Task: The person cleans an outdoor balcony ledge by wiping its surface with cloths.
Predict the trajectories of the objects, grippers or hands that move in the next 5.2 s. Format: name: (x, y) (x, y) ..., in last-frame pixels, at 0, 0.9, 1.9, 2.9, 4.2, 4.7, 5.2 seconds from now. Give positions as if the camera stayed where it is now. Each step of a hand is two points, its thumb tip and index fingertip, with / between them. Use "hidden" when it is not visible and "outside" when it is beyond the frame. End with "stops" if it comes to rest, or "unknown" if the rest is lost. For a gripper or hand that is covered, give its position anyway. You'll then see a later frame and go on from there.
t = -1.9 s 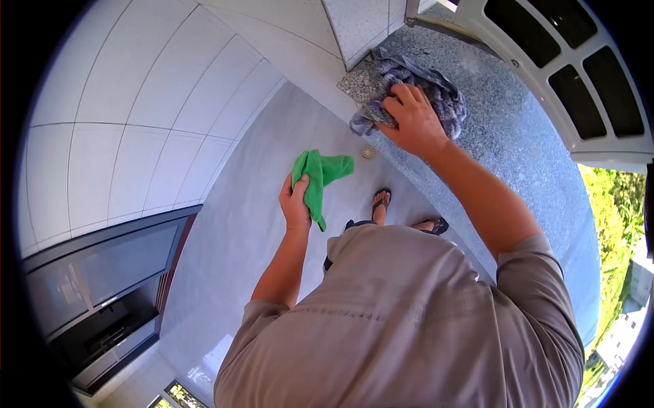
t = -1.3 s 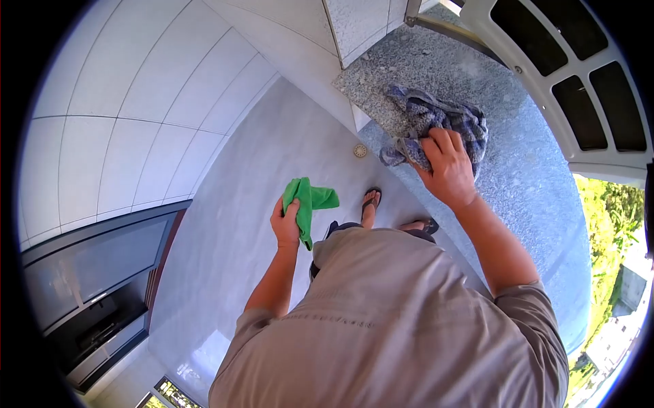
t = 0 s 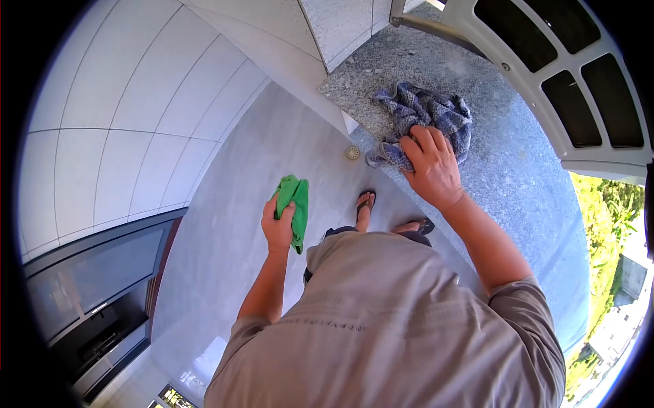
green cloth: (293, 204) (326, 198) (329, 202) (323, 214) (344, 101) (344, 100) (310, 111)
blue-gray striped towel: (423, 120) (400, 96) (387, 89) (381, 85) (540, 286) (536, 288) (503, 220)
left hand: (290, 203)/(283, 192) (324, 197)/(316, 184) (323, 199)/(321, 188) (319, 210)/(319, 202) (349, 104)/(339, 81) (351, 101)/(336, 77) (309, 118)/(308, 96)
right hand: (403, 165)/(403, 140) (360, 122)/(362, 97) (348, 108)/(349, 93) (331, 97)/(333, 77) (530, 278)/(543, 282) (533, 273)/(541, 282) (488, 198)/(504, 199)

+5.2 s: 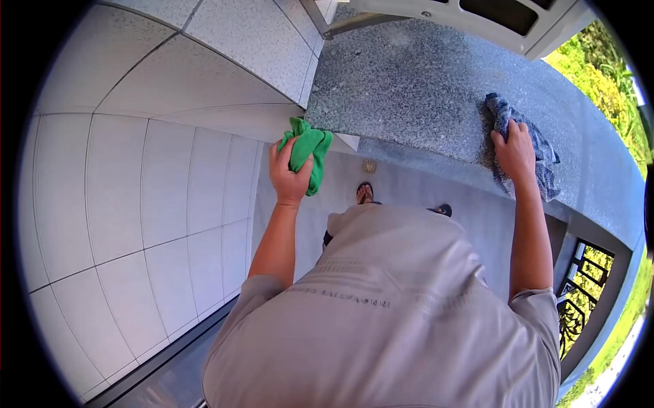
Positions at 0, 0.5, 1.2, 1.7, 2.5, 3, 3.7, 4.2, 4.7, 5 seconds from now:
green cloth: (308, 149) (284, 148) (295, 152) (277, 168) (304, 150) (310, 152) (314, 150) (314, 149) (317, 149) (307, 158)
blue-gray striped towel: (519, 143) (333, 102) (439, 108) (371, 100) (476, 119) (377, 104) (420, 112) (403, 110) (510, 140) (349, 106)
left hand: (310, 155)/(299, 138) (285, 156)/(277, 138) (290, 160)/(294, 140) (272, 176)/(274, 146) (297, 156)/(306, 127) (305, 152)/(312, 124) (310, 149)/(314, 120) (306, 153)/(310, 122) (314, 152)/(310, 118) (305, 153)/(300, 123)
right hand: (495, 132)/(509, 124) (313, 78)/(340, 64) (451, 133)/(456, 109) (343, 109)/(356, 80) (462, 117)/(481, 104) (382, 132)/(393, 105) (380, 119)/(398, 97) (414, 145)/(416, 115) (477, 126)/(493, 113) (320, 147)/(315, 120)

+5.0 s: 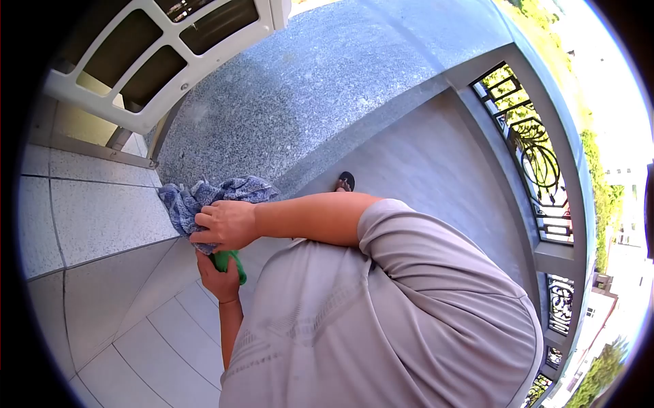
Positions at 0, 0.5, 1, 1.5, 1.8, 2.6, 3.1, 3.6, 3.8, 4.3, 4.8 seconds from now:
green cloth: (227, 263) (222, 252) (219, 253) (217, 254) (220, 254) (221, 253) (220, 257) (220, 251) (223, 254) (221, 249) (219, 249)
blue-gray striped towel: (209, 202) (376, 71) (255, 156) (358, 83) (232, 165) (346, 72) (200, 192) (281, 117) (203, 189) (297, 108) (336, 96)
right hand: (223, 250)/(200, 236) (354, 69)/(366, 60) (274, 172)/(264, 151) (339, 85)/(345, 67) (222, 206)/(206, 186) (343, 71)/(364, 65) (209, 224)/(196, 209) (250, 136)/(258, 128) (201, 231)/(193, 220) (271, 122)/(275, 112) (347, 94)/(344, 78)

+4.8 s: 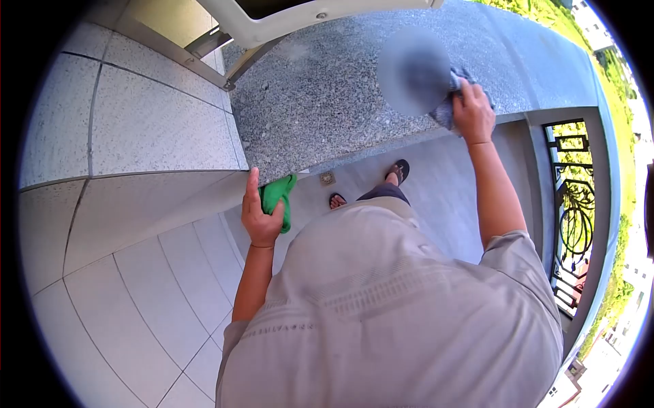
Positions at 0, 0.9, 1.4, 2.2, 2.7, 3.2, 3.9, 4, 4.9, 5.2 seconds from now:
green cloth: (277, 197) (282, 196) (290, 196) (290, 193) (286, 191) (287, 190) (287, 190) (290, 190) (303, 192) (302, 193)
blue-gray striped towel: (446, 92) (467, 73) (294, 72) (287, 68) (383, 45) (264, 111) (329, 64) (339, 58) (387, 11) outside
left hand: (278, 198)/(254, 172) (282, 200)/(256, 173) (289, 199)/(268, 170) (289, 195)/(266, 167) (283, 192)/(264, 166) (289, 188)/(262, 167) (289, 191)/(262, 165) (289, 190)/(263, 164) (297, 187)/(268, 156) (296, 188)/(267, 156)
right hand: (456, 95)/(459, 79) (460, 73)/(464, 69) (300, 82)/(297, 72) (276, 70)/(268, 67) (377, 26)/(374, 19) (290, 112)/(282, 108) (264, 46)/(258, 37) (313, 29)/(308, 20) (309, 22)/(307, 8) outside

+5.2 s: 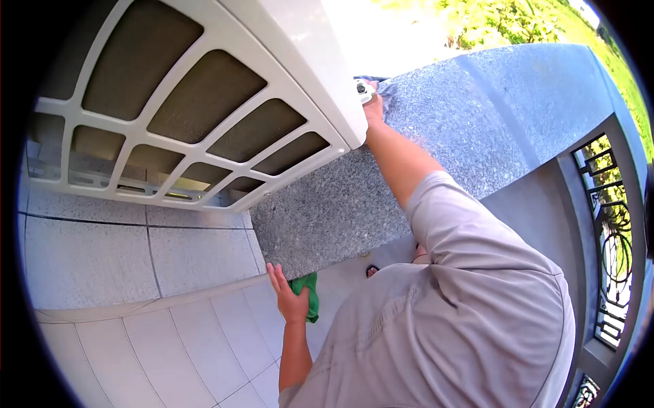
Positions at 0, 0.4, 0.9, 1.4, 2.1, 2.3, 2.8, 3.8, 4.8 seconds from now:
green cloth: (306, 291) (306, 309) (297, 280) (303, 258) (297, 254) (297, 255) (300, 256) (343, 197) (469, 104)
blue-gray striped towel: (374, 92) (391, 75) (453, 74) (341, 175) (491, 80) (482, 90) (341, 172) (383, 165) (538, 135)
left hand: (302, 286)/(278, 265) (299, 304)/(287, 277) (282, 278)/(269, 254) (294, 255)/(284, 237) (292, 258)/(281, 241) (293, 262)/(281, 243) (293, 262)/(281, 243) (335, 181)/(332, 160) (452, 102)/(447, 87)
right hand: (343, 93)/(347, 88) (409, 76)/(401, 68) (443, 88)/(441, 85) (302, 195)/(293, 188) (495, 84)/(496, 80) (470, 102)/(474, 95) (285, 185)/(277, 182) (369, 180)/(369, 171) (543, 139)/(548, 142)

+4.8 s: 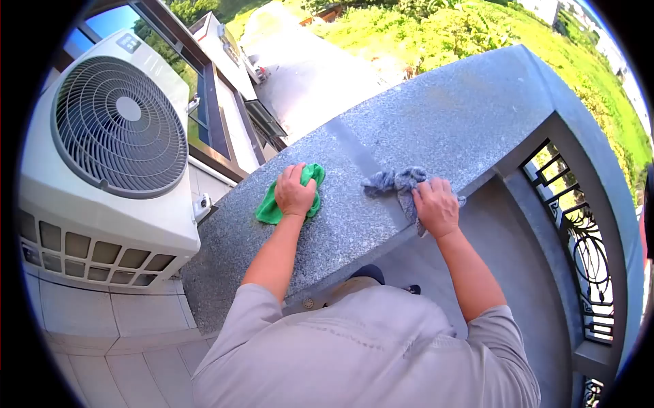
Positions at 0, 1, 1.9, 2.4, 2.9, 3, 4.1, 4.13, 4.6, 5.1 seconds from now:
green cloth: (292, 192) (321, 164) (313, 183) stops
blue-gray striped towel: (407, 189) (449, 139) (490, 131) (485, 159) (489, 145) (489, 134) (444, 156) (444, 156) (448, 146) (455, 161)
left hand: (309, 179)/(303, 165) (319, 158)/(315, 143) (426, 147)/(416, 139) (487, 137)/(478, 121) (456, 118)/(451, 100) (448, 103)/(442, 86) (407, 160)/(388, 143) (405, 164)/(386, 146) (389, 142)/(383, 129) (410, 178)/(407, 161)
right hand: (414, 192)/(423, 193) (465, 139)/(467, 135) (493, 143)/(489, 132) (492, 169)/(492, 162) (507, 135)/(512, 130) (508, 112)/(513, 105) (457, 146)/(454, 137) (461, 149)/(457, 139) (480, 139)/(477, 124) (494, 170)/(486, 157)

